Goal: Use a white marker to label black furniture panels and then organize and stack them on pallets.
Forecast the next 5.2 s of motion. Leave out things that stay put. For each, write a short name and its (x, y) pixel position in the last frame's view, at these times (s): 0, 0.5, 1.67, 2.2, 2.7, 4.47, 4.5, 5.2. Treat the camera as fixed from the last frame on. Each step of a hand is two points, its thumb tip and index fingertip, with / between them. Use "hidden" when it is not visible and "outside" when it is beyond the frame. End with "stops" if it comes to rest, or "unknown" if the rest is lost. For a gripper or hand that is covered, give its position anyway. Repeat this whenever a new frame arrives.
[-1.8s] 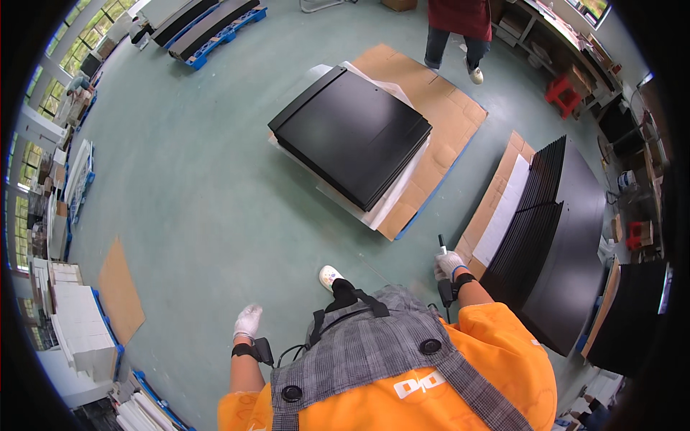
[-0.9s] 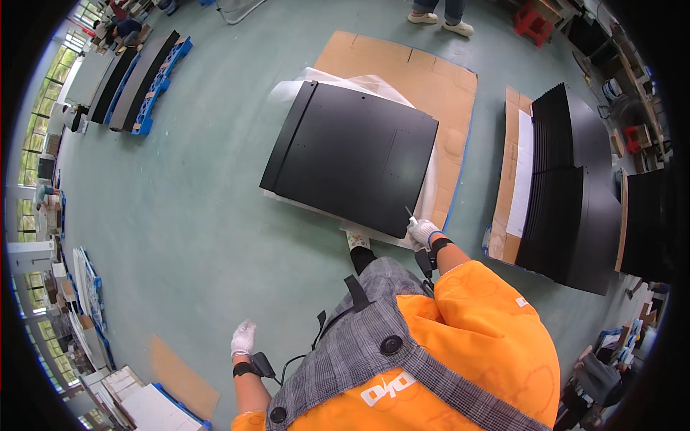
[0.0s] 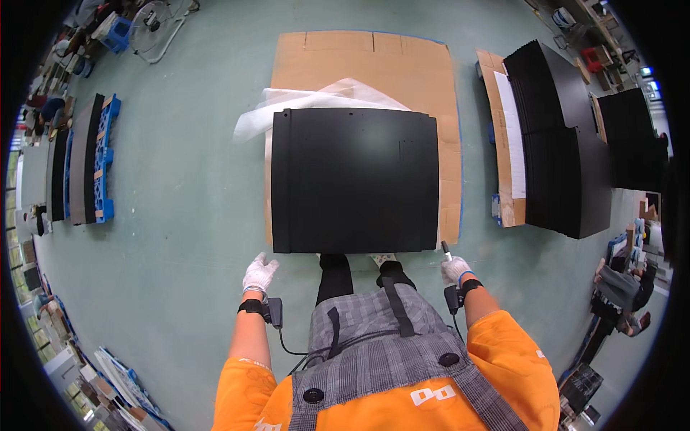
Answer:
white marker with black cap: (447, 254) (417, 224) (409, 208) (401, 204) (388, 207) (554, 205) stops
black furniture panel: (355, 179) (346, 182) (350, 178) (335, 178) (331, 173) (486, 185) stops
left hand: (276, 263)/(262, 255) (280, 223)/(253, 219) (273, 208)/(251, 205) (238, 217)/(240, 213) (281, 207)/(265, 199) (517, 248)/(499, 220) (516, 251)/(496, 223) (503, 255)/(484, 232)
right hand: (442, 266)/(443, 268) (412, 228)/(412, 232) (404, 212)/(412, 212) (401, 211)/(408, 210) (388, 214)/(389, 213) (551, 210)/(536, 208) (555, 209)/(540, 207) (554, 210)/(542, 211)

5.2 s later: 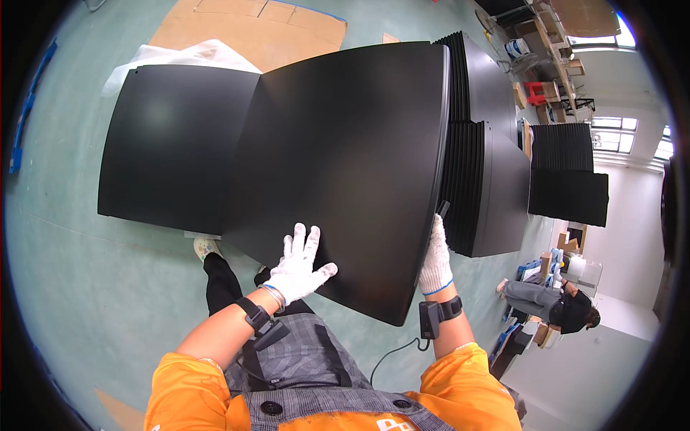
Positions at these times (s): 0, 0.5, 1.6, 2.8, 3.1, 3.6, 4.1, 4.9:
white marker with black cap: (443, 211) (440, 209) (397, 199) (259, 194) (306, 249) (376, 406) outside outside
black furniture panel: (340, 172) (342, 178) (305, 155) (141, 142) (176, 152) (388, 344) (420, 416) (458, 381)
left hand: (336, 268)/(313, 229) (390, 232)/(386, 190) (371, 280)/(296, 178) (38, 199)/(42, 179) (40, 233)/(47, 196) (97, 292)/(105, 236) (354, 373)/(345, 324) (464, 317)/(454, 289)
right hand: (437, 215)/(414, 213) (435, 214)/(410, 209) (348, 225)/(350, 187) (254, 189)/(248, 200) (299, 238)/(289, 249) (383, 399)/(369, 400) outside outside/(374, 428)

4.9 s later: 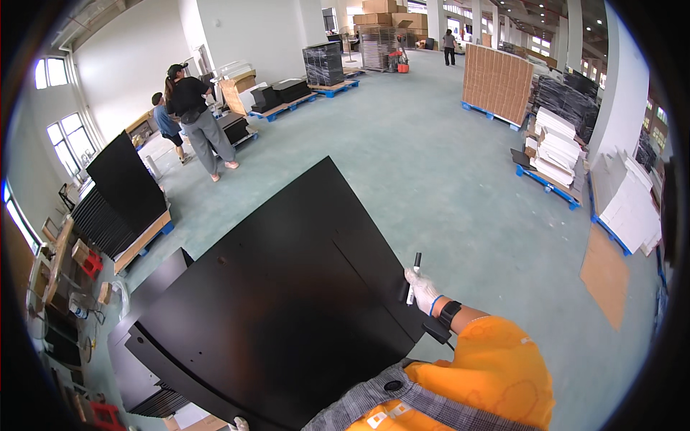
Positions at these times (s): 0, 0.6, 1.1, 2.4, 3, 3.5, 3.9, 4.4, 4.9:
white marker with black cap: (414, 278) (369, 244) (326, 213) (194, 212) (178, 242) (171, 254) (170, 258) stops
black furniture panel: (280, 307) (254, 265) (230, 256) (162, 280) (174, 307) (175, 319) stops
left hand: (237, 418)/(236, 411) (212, 366)/(220, 369) (200, 332)/(197, 336) (165, 318)/(178, 342) (187, 333)/(206, 350) (190, 355)/(204, 366) (186, 355)/(201, 369) (186, 357)/(201, 370) (181, 354)/(197, 368)
right hand: (407, 270)/(403, 278) (362, 235)/(364, 247) (319, 207)/(321, 214) (187, 213)/(191, 217) (173, 247)/(177, 248) (166, 258)/(170, 260) (165, 265)/(171, 266) stops

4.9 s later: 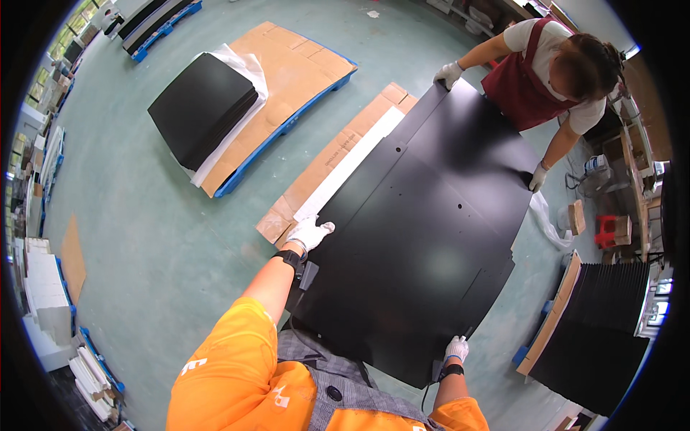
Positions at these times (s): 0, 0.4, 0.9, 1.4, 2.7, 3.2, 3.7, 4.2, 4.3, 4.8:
white marker with black cap: (463, 339) (457, 330) (458, 332) (456, 331) (431, 362) (428, 368) (429, 370) (435, 362) (432, 359) (430, 354)
left hand: (332, 225)/(313, 214) (329, 230)/(311, 209) (332, 238)/(307, 213) (329, 237)/(306, 212) (276, 264)/(261, 249) (275, 264)/(261, 253) (284, 271)/(274, 260) (285, 269)/(268, 254) (285, 272)/(268, 256) (275, 276)/(257, 257)
right hand: (456, 335)/(455, 341) (451, 336)/(455, 338) (451, 338)/(453, 341) (449, 336)/(451, 340) (423, 364)/(421, 364) (419, 368)/(420, 368) (420, 369)/(420, 370) (423, 366)/(423, 370) (423, 365)/(423, 369) (420, 359)/(419, 361)

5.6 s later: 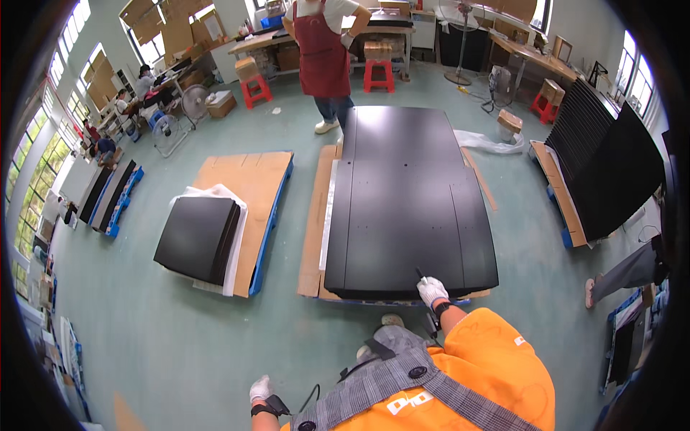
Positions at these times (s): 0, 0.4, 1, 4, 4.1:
white marker with black cap: (424, 279) (410, 262) (307, 251) (227, 260) (222, 256)
left hand: (270, 377)/(270, 380) (251, 382)/(256, 386) (224, 372)/(224, 376) (180, 269)/(180, 265) (178, 267)/(178, 264)
right hand: (421, 283)/(423, 285) (400, 267)/(401, 269) (301, 257)/(302, 258) (224, 256)/(227, 260) (220, 252)/(223, 256)

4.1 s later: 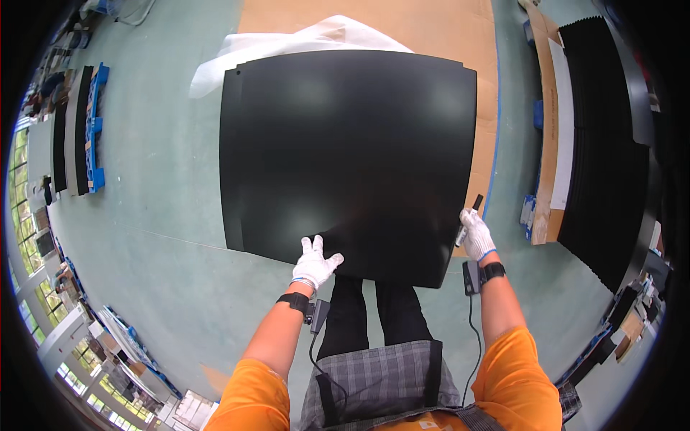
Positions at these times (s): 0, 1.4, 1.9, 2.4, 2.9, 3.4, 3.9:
white marker with black cap: (469, 220) (356, 331) (407, 320) (413, 315) (409, 311) (251, 325) (464, 242)
black furniture panel: (347, 162) (132, 201) (125, 199) (131, 191) (125, 212) (122, 228) (253, 223)
left hand: (342, 257)/(317, 236) (120, 354)/(97, 322) (99, 327)/(78, 307) (92, 319)/(71, 303) (90, 319)/(69, 304) (127, 353)/(96, 309) (385, 358)/(343, 308)
right hand: (465, 212)/(460, 213) (327, 333)/(319, 330) (399, 313)/(387, 310) (406, 306)/(391, 305) (401, 298)/(384, 300) (208, 329)/(202, 292) (429, 200)/(419, 194)

